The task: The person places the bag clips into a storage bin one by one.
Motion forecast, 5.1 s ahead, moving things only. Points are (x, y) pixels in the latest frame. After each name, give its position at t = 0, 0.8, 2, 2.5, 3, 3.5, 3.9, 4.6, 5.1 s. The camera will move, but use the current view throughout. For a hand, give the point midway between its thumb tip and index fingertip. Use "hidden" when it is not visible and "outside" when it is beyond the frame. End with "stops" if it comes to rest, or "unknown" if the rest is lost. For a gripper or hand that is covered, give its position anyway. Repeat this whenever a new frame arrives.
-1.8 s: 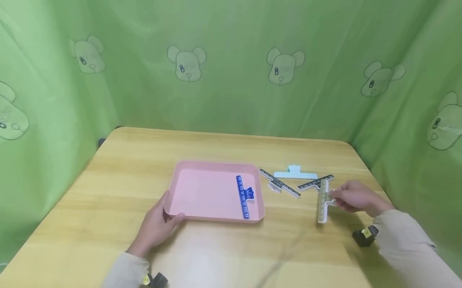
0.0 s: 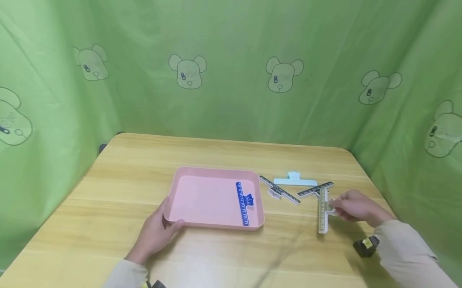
white and beige bag clip: (324, 211) (324, 211) (325, 212) (324, 212) (324, 212) (324, 212) (321, 210) (316, 207) (313, 205)
right hand: (342, 208) (342, 209) (342, 209) (341, 209) (341, 210) (341, 209) (338, 206) (333, 203) (329, 202)

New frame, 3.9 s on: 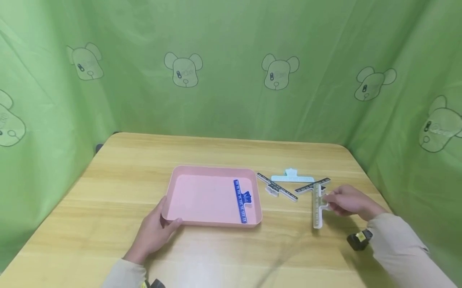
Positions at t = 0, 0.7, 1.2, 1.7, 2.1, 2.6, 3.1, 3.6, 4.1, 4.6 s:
white and beige bag clip: (318, 206) (313, 203) (310, 202) (308, 200) (306, 198) (304, 196) (301, 195) (297, 192) (294, 191) (290, 190)
right hand: (335, 202) (329, 200) (326, 198) (325, 196) (323, 195) (321, 193) (319, 191) (315, 189) (312, 188) (309, 187)

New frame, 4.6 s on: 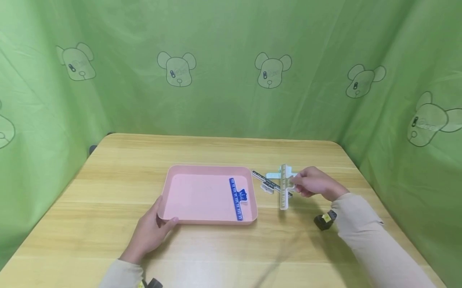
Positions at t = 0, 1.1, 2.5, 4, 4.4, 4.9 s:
white and beige bag clip: (284, 187) (278, 185) (269, 185) (261, 185) (260, 186) (257, 186)
right hand: (303, 184) (296, 182) (286, 180) (279, 181) (278, 181) (274, 181)

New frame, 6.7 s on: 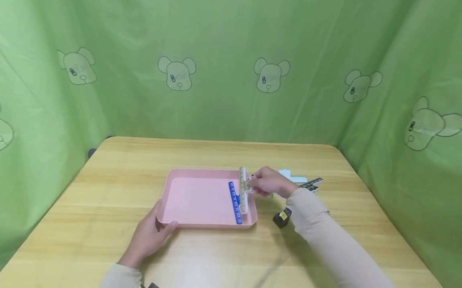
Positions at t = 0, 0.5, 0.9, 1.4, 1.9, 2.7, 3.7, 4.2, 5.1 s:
white and beige bag clip: (245, 190) (242, 191) (239, 192) (236, 194) (234, 195) (230, 196) (226, 199) (223, 200) (221, 200)
right hand: (261, 186) (258, 186) (255, 187) (252, 188) (250, 188) (244, 190) (240, 191) (238, 192) (235, 194)

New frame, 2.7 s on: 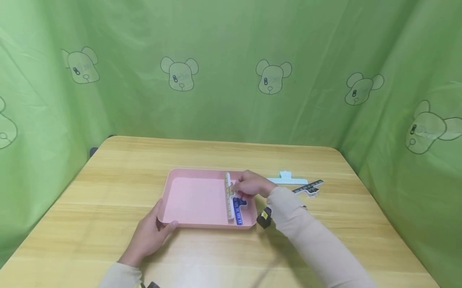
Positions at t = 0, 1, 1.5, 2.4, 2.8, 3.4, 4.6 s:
white and beige bag clip: (230, 197) (226, 200) stops
right hand: (245, 190) (240, 192) (238, 192) (236, 194) (236, 194) (238, 194) (240, 192)

